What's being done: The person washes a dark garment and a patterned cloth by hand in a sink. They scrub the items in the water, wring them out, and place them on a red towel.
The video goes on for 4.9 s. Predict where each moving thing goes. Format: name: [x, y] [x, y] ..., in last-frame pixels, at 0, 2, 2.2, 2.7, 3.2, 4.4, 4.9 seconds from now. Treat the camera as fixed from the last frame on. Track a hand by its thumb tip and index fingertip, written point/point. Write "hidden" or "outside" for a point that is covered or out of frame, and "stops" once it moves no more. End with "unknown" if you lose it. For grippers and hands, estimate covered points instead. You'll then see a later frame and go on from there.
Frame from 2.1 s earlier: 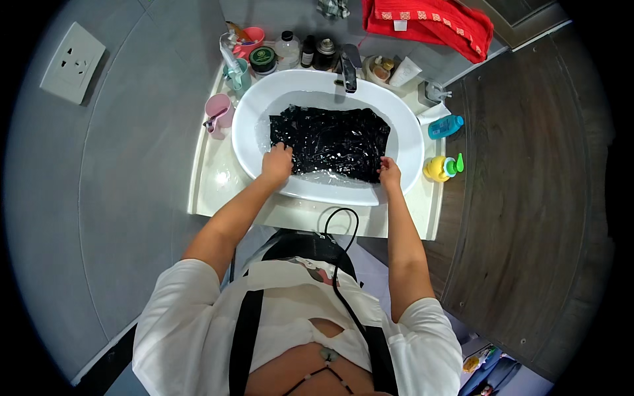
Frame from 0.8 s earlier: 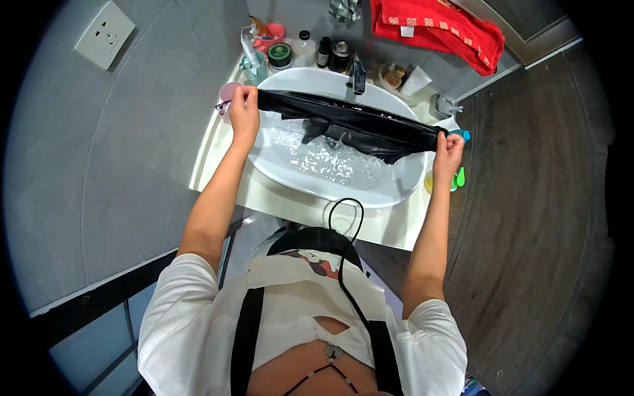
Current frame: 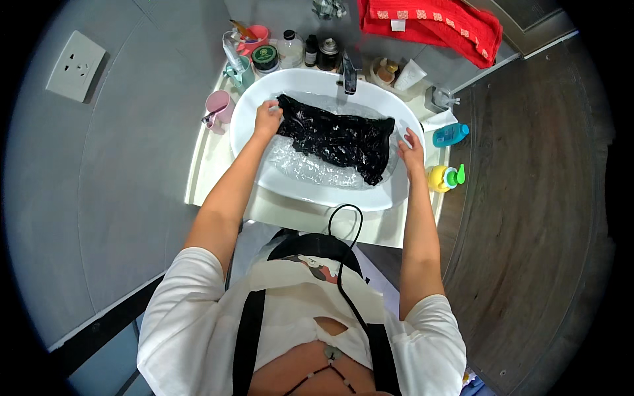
black garment: [339, 139] [344, 150] [340, 150] [355, 158] [342, 153] [327, 148] [330, 145]
left hand: [279, 109]/[277, 105] [306, 158]/[303, 142] [297, 149]/[294, 142] [300, 144]/[301, 144] [320, 120]/[333, 122] [301, 154]/[299, 138] [297, 148]/[292, 129]
right hand: [400, 142]/[407, 129] [344, 163]/[345, 130] [349, 164]/[350, 136] [356, 171]/[355, 153] [346, 149]/[344, 136] [354, 168]/[350, 158] [352, 155]/[361, 131]

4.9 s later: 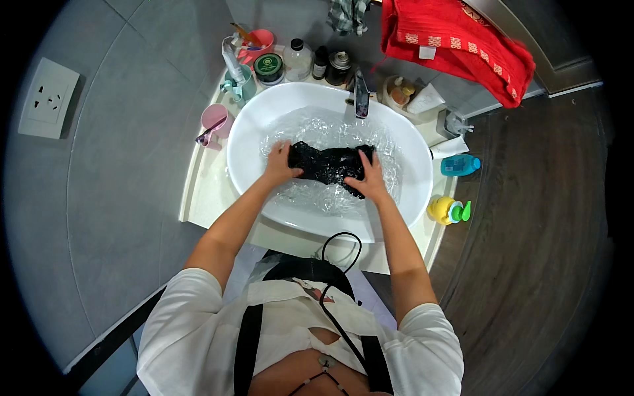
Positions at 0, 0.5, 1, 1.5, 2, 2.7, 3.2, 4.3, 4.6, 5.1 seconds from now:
black garment: [331, 164] [326, 162] [318, 162] [326, 159] [337, 170] [335, 177] [326, 173] [351, 170] [329, 165] [325, 178]
left hand: [295, 165]/[291, 145] [291, 157]/[289, 153] [296, 138]/[315, 141] [321, 137]/[328, 144] [309, 146]/[309, 157] [300, 162]/[298, 158] [309, 139]/[327, 147] [293, 149]/[298, 151] [311, 139]/[329, 147] [311, 141]/[317, 151]
right hand: [353, 177]/[364, 152] [361, 174]/[363, 165] [328, 170]/[323, 146] [323, 158]/[331, 150] [379, 162]/[382, 163] [345, 190]/[341, 173] [329, 190]/[326, 171] [359, 168]/[360, 168] [327, 165]/[329, 169] [324, 157]/[330, 158]

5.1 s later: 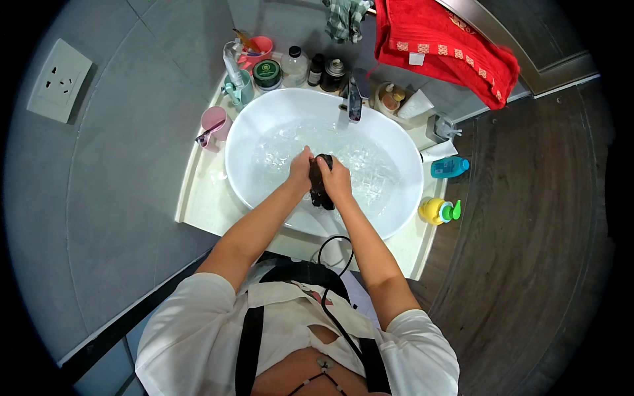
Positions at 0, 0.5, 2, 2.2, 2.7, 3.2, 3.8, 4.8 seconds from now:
black garment: [319, 180] [328, 178] [310, 186] [317, 181] [332, 162] [324, 172] [335, 155] [338, 167]
left hand: [306, 145]/[312, 155] [307, 166]/[307, 166] [311, 158]/[320, 168] [320, 164]/[325, 168] [291, 154]/[290, 153] [304, 156]/[311, 159] [317, 133]/[334, 137] [312, 163]/[306, 155]
right hand: [319, 160]/[324, 161] [345, 175]/[343, 179] [304, 195]/[310, 185] [322, 166]/[329, 167] [346, 179]/[359, 164] [331, 183]/[333, 167] [340, 160]/[356, 144] [369, 182]/[370, 174]

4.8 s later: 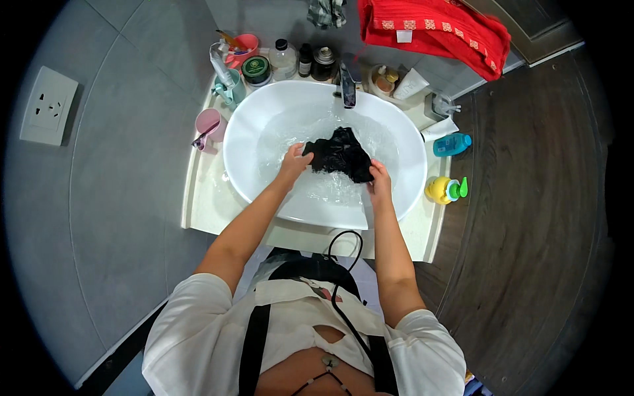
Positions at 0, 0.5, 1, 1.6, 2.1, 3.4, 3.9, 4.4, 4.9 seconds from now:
black garment: [340, 155] [334, 170] [329, 166] [321, 166] [325, 150] [314, 151] [328, 171] [334, 161] [341, 165]
left hand: [313, 154]/[306, 147] [324, 160]/[320, 155] [287, 138]/[291, 146] [281, 147]/[282, 142] [302, 134]/[310, 130] [282, 145]/[286, 147] [295, 147]/[302, 151] [315, 134]/[321, 141] [322, 139]/[328, 148]
right hand: [373, 167]/[373, 160] [343, 190]/[350, 168] [378, 169]/[385, 166] [337, 176]/[333, 164] [332, 161]/[322, 137] [332, 179]/[338, 168] [327, 163]/[321, 153] [333, 173]/[342, 163] [348, 169]/[357, 155]

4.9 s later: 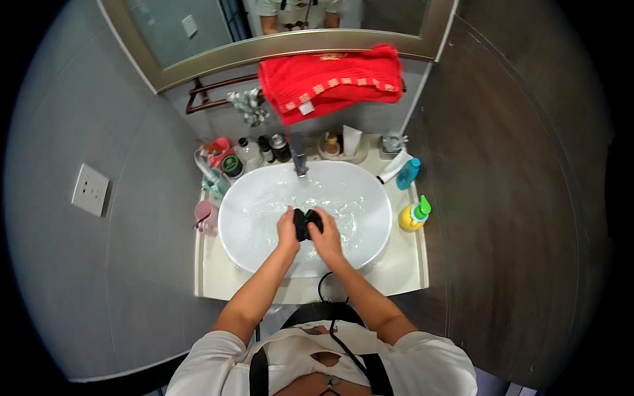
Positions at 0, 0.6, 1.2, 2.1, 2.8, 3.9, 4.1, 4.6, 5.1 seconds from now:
black garment: [307, 224] [316, 229] [311, 239] [299, 233] [307, 228] [286, 231] [280, 231] [312, 227] [304, 228]
left hand: [289, 208]/[296, 214] [286, 219]/[290, 220] [287, 226]/[297, 227] [296, 214]/[304, 216] [269, 229]/[278, 233] [272, 201]/[281, 210] [280, 208]/[289, 210] [267, 215]/[278, 217] [272, 225]/[279, 225]
right hand: [311, 225]/[315, 212] [331, 220]/[335, 216] [317, 238]/[317, 220] [298, 213]/[302, 212] [324, 235]/[326, 228] [280, 219]/[285, 214] [273, 220]/[277, 216] [327, 216]/[330, 218] [319, 228]/[323, 219]

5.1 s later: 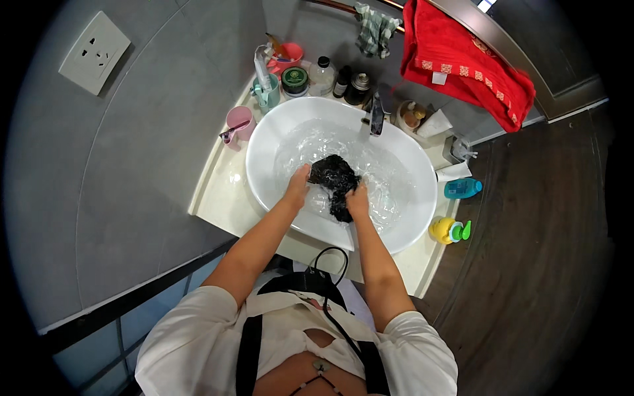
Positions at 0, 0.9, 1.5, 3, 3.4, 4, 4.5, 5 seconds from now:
black garment: [336, 181] [325, 181] [345, 183] [349, 188] [345, 183] [335, 189] [339, 177] [346, 191]
left hand: [307, 165]/[311, 166] [323, 149]/[328, 168] [327, 149]/[333, 159] [319, 177]/[316, 171] [320, 175]/[321, 171] [329, 167]/[342, 176] [331, 151]/[343, 163] [347, 175]/[350, 182]
right hand: [349, 187]/[356, 179] [319, 186]/[325, 184] [358, 177]/[364, 175] [371, 201]/[377, 191] [357, 191]/[365, 182] [333, 193]/[346, 172] [330, 188]/[349, 166] [365, 171]/[365, 172]

